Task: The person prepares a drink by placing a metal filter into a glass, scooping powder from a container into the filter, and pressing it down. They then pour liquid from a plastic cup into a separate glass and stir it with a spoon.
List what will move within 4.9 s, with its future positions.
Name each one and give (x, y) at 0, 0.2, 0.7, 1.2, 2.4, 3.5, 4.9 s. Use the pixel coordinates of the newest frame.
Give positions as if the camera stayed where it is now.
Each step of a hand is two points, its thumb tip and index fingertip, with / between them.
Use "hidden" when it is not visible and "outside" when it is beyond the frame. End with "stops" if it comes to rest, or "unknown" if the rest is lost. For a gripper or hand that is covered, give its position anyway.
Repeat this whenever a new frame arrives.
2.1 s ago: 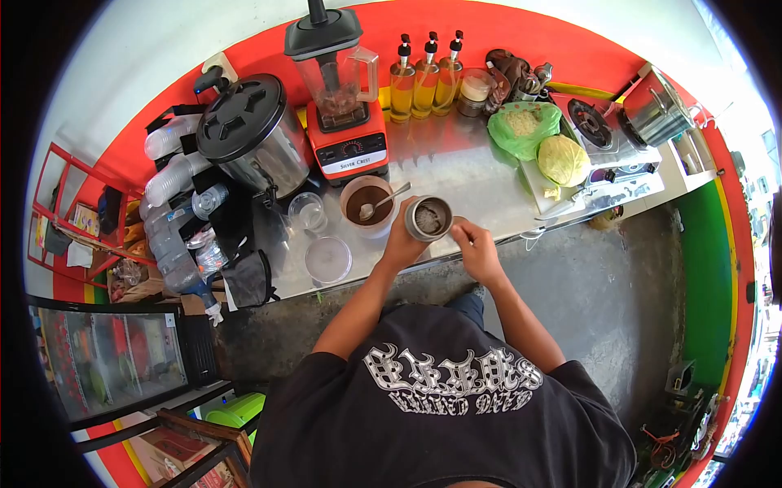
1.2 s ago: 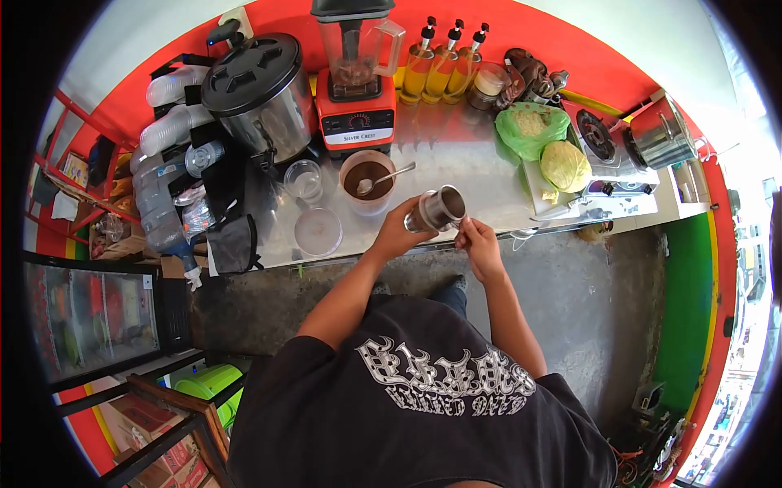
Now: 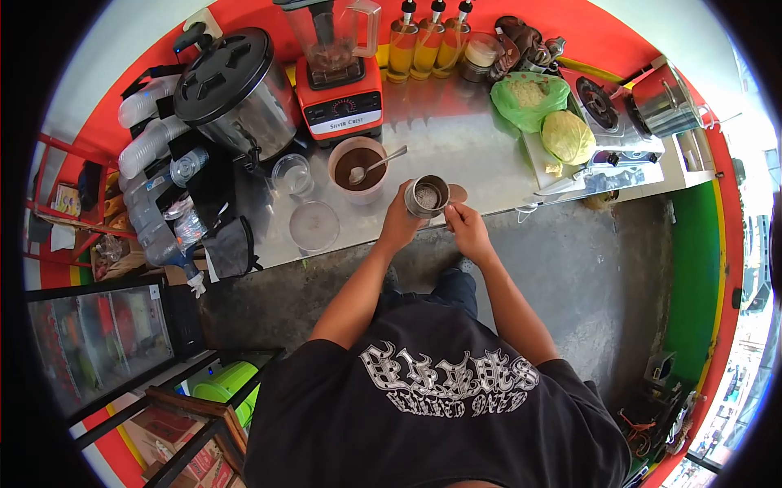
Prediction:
metal spoon: (376, 163) (376, 163) (376, 163) (376, 163) (372, 159) (372, 161) (463, 159)
left hand: (433, 212)/(418, 178) (436, 209)/(424, 176) (424, 216)/(403, 183) (374, 221)/(354, 204) (363, 200)/(320, 170) (361, 209)/(325, 174) (427, 201)/(410, 156)
right hand: (446, 202)/(448, 219) (447, 197)/(448, 213) (457, 204)/(459, 188) (444, 166)/(440, 156) (388, 137)/(382, 143) (386, 141)/(381, 146) (495, 139)/(484, 145)

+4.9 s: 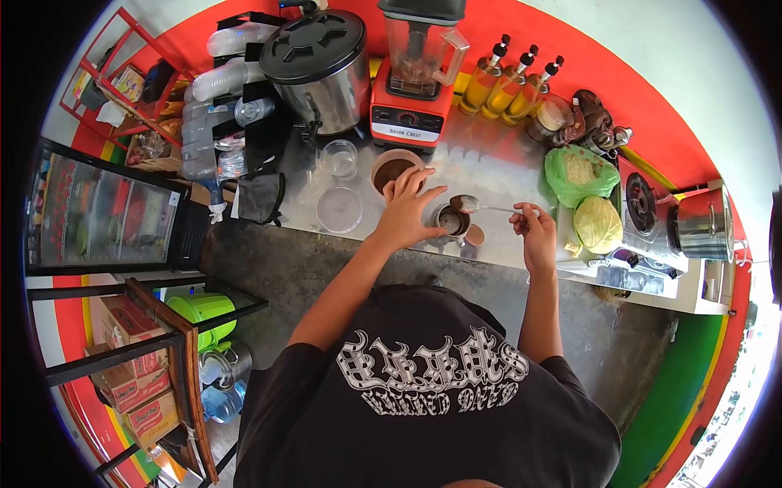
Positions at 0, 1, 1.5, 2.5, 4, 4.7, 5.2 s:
metal spoon: (491, 207) (473, 219) (474, 222) (452, 189) (410, 180) stops
left hand: (444, 231)/(445, 187) (448, 239)/(452, 202) (448, 238)/(453, 203) (410, 208)/(400, 176) (452, 235)/(446, 218) (454, 236)/(449, 211) (452, 238)/(447, 211)
right hand: (526, 202)/(515, 203) (484, 225)/(484, 218) (488, 223)/(486, 217) (486, 186)/(474, 185) (455, 234)/(459, 236) (469, 228)/(471, 242) (476, 224)/(473, 244)

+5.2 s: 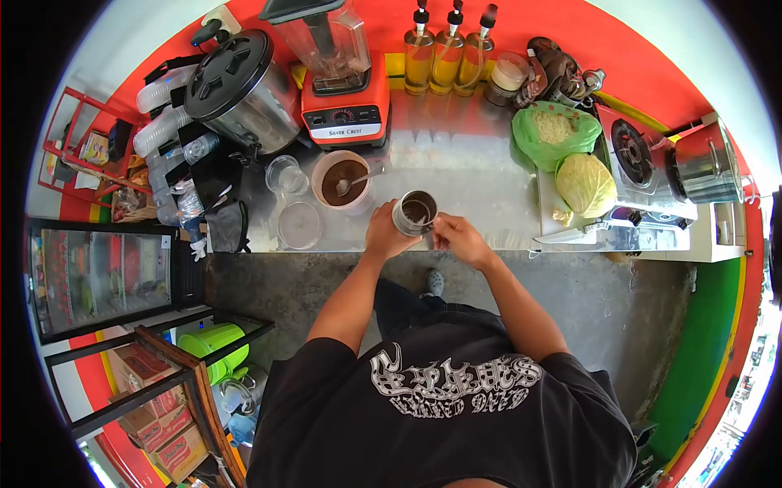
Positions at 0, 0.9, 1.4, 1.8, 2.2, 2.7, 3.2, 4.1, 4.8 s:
right hand: (436, 213)/(437, 235) (437, 218)/(438, 235) (428, 225)/(435, 234) (430, 221)/(439, 234) (435, 215)/(439, 232) (437, 215)/(434, 233) (424, 223)/(435, 237) stops

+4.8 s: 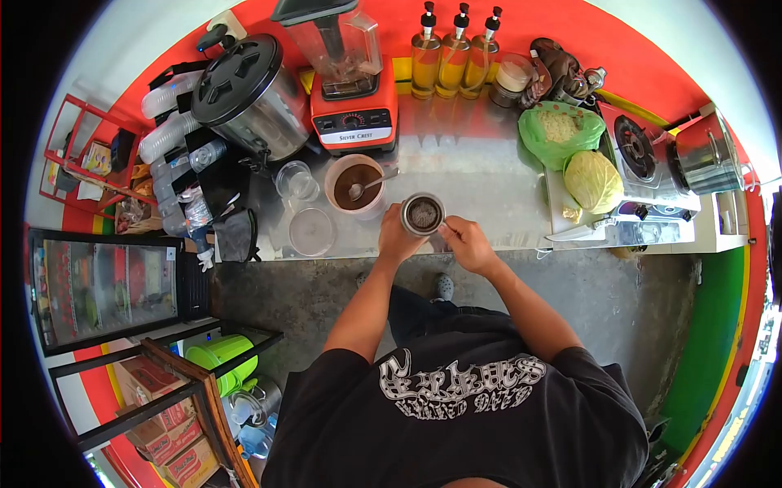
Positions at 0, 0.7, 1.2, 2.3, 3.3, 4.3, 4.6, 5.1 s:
right hand: (440, 225)/(452, 235) (442, 219)/(449, 236) (448, 208)/(449, 231) (430, 226)/(443, 232) (433, 218)/(443, 231) (437, 221)/(450, 231) (432, 227)/(444, 234) (433, 210)/(443, 226)

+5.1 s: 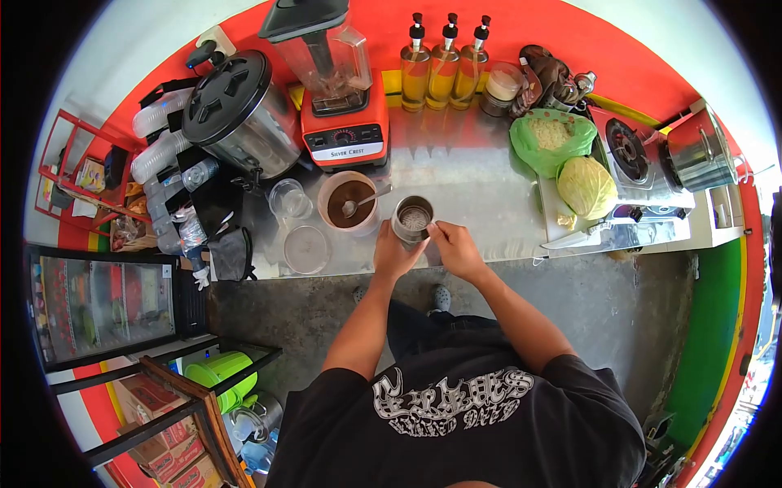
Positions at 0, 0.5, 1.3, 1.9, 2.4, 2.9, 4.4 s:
right hand: (427, 225)/(437, 240) (427, 213)/(433, 237) (427, 239)/(439, 249) (432, 239)/(443, 252) (430, 220)/(437, 240) (419, 214)/(422, 233) (430, 237)/(443, 249)

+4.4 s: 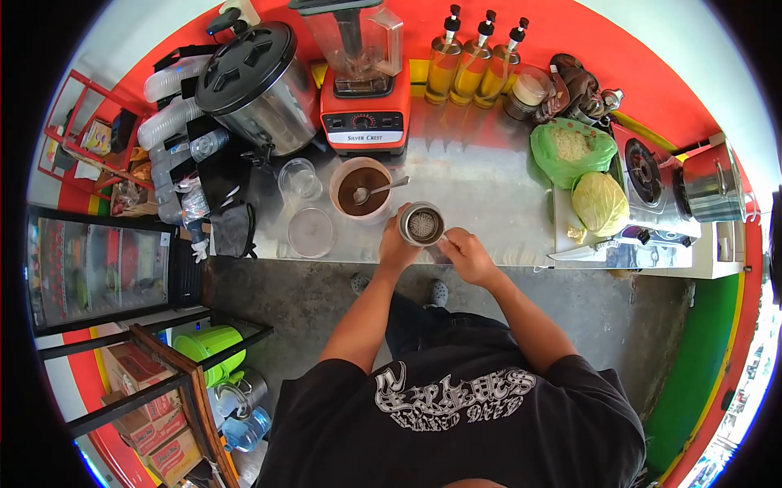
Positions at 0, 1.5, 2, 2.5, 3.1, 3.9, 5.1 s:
metal coffee filter: (423, 224) (427, 218) (429, 214) (420, 217) (432, 210) (425, 215) (416, 220)
right hand: (442, 234)/(453, 249) (447, 226)/(453, 245) (446, 220)/(449, 240) (435, 233)/(444, 241) (449, 215)/(451, 237) (439, 230)/(447, 245) (434, 233)/(446, 241)

